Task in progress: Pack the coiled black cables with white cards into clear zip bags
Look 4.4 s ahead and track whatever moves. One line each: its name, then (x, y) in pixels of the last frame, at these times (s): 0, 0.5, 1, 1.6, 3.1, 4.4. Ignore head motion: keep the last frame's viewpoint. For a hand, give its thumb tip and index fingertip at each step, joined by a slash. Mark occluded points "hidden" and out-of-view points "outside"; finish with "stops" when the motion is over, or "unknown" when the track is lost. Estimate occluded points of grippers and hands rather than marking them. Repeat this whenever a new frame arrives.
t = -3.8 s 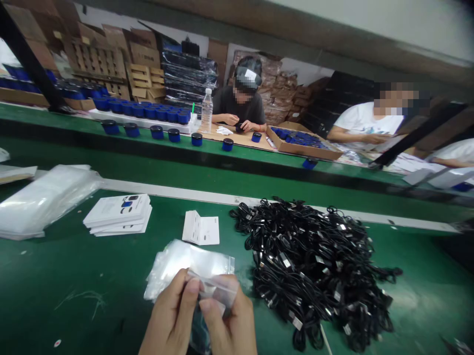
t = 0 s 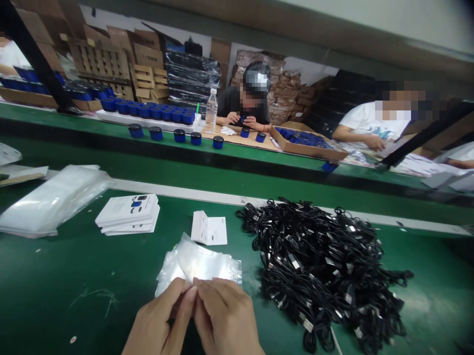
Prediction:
clear zip bag: (190, 264) (162, 259) (163, 244) (165, 228) (197, 273) (188, 267)
white printed card: hidden hidden (212, 229) (176, 302) (201, 277) (188, 262)
left hand: (194, 293)/(190, 313) (170, 286)/(161, 310) unknown
right hand: (204, 294)/(188, 289) (197, 244)/(198, 236) (206, 216)/(207, 217) (184, 293)/(173, 287) (215, 297)/(211, 281) (246, 247)/(241, 242)

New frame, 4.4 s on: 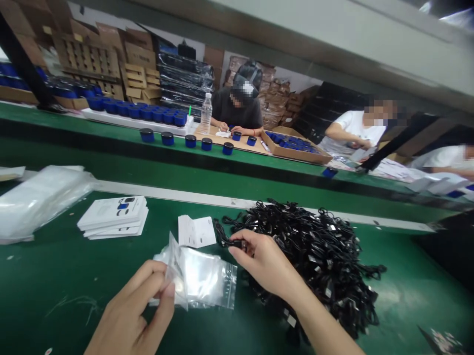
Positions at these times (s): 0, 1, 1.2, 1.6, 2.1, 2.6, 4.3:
clear zip bag: (175, 269) (188, 264) (191, 266) (197, 268) (185, 318) (194, 312) (205, 316)
white printed card: (176, 264) (186, 251) (192, 248) (200, 255) (184, 308) (189, 309) (204, 321)
coiled black cable: (237, 244) (208, 294) (201, 292) (200, 288) (182, 320) (200, 316) (203, 332)
left hand: (177, 283)/(169, 308) (188, 299)/(193, 300) (189, 301)/(195, 298) (194, 308)/(205, 301) (195, 343)/(192, 284) (206, 311)/(194, 274) (201, 300)/(206, 308)
right hand: (234, 247)/(229, 242) (205, 304)/(193, 282) (208, 305)/(192, 286) (211, 291)/(206, 304) (208, 314)/(202, 338) (221, 298)/(223, 312) (218, 299)/(212, 296)

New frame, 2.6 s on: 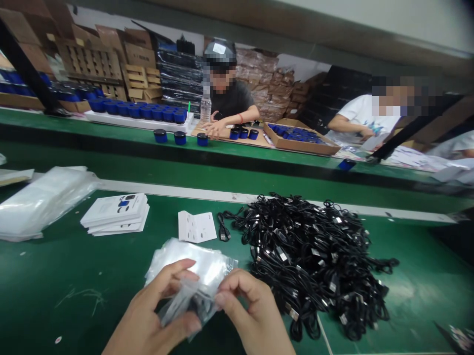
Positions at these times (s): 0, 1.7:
clear zip bag: (190, 305) (201, 309)
white printed card: (185, 302) (200, 314)
coiled black cable: (196, 309) (199, 325)
left hand: (200, 304)/(191, 268) (197, 293)/(203, 302)
right hand: (218, 292)/(220, 306) (214, 293)/(209, 290)

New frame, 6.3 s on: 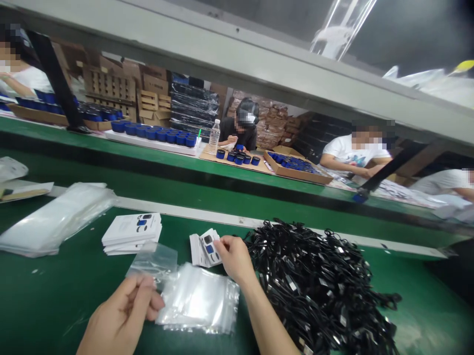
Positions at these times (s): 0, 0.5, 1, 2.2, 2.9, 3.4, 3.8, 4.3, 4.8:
clear zip bag: hidden (156, 251) (185, 268) (192, 290) (190, 283) (198, 278) (219, 295) (216, 326) (228, 322)
white printed card: (210, 248) (187, 306) (202, 306) (194, 290) (191, 281) (195, 271) (215, 285) (212, 337) (223, 325)
coiled black cable: hidden (235, 252) (235, 252) (235, 247) (231, 311) (216, 297) (225, 299) (216, 316) (233, 323)
right hand: (213, 241)/(213, 249) (180, 313)/(190, 299) (220, 310)/(207, 303) (233, 256)/(229, 250) (241, 325)/(230, 325) (225, 316)/(213, 294) (227, 307)/(232, 299) (243, 315)/(238, 306) (254, 306)/(253, 324)

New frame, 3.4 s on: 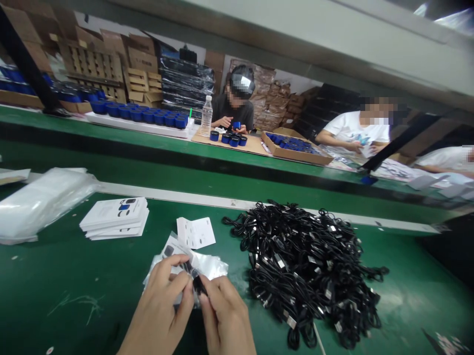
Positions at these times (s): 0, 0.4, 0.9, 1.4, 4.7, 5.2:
clear zip bag: (180, 260) (201, 276) (193, 306) (205, 302) hidden hidden
white printed card: (176, 253) (197, 266) (188, 317) (199, 305) hidden hidden
coiled black cable: (195, 278) (204, 280) (189, 298) (207, 304) hidden hidden
left hand: (189, 282)/(188, 294) (201, 307)/(209, 312) (203, 294)/(199, 286) (205, 279)/(201, 297) (185, 295)/(204, 291) (186, 300)/(204, 294)
right hand: (206, 295)/(195, 275) (208, 286)/(214, 279) (220, 295)/(217, 286) (234, 286)/(232, 303) unknown

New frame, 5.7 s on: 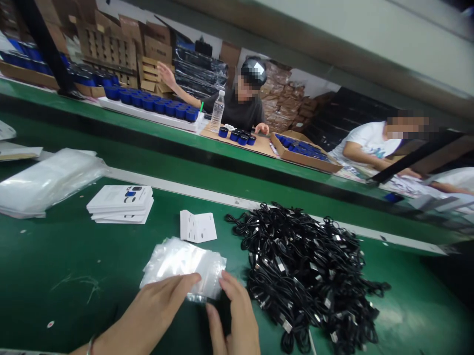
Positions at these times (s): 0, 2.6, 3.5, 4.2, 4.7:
clear zip bag: (201, 273) (204, 284) (143, 245) (160, 211) (176, 231)
white printed card: hidden hidden (192, 225) (168, 279) (186, 284)
left hand: (176, 293)/(200, 281) (201, 300)/(186, 325) (128, 267)/(119, 298) (150, 239)/(151, 254) (167, 250)/(163, 268)
right hand: (217, 302)/(217, 281) (211, 312)/(198, 305) (180, 221)/(194, 209) (168, 278)/(173, 268) (201, 290)/(188, 289)

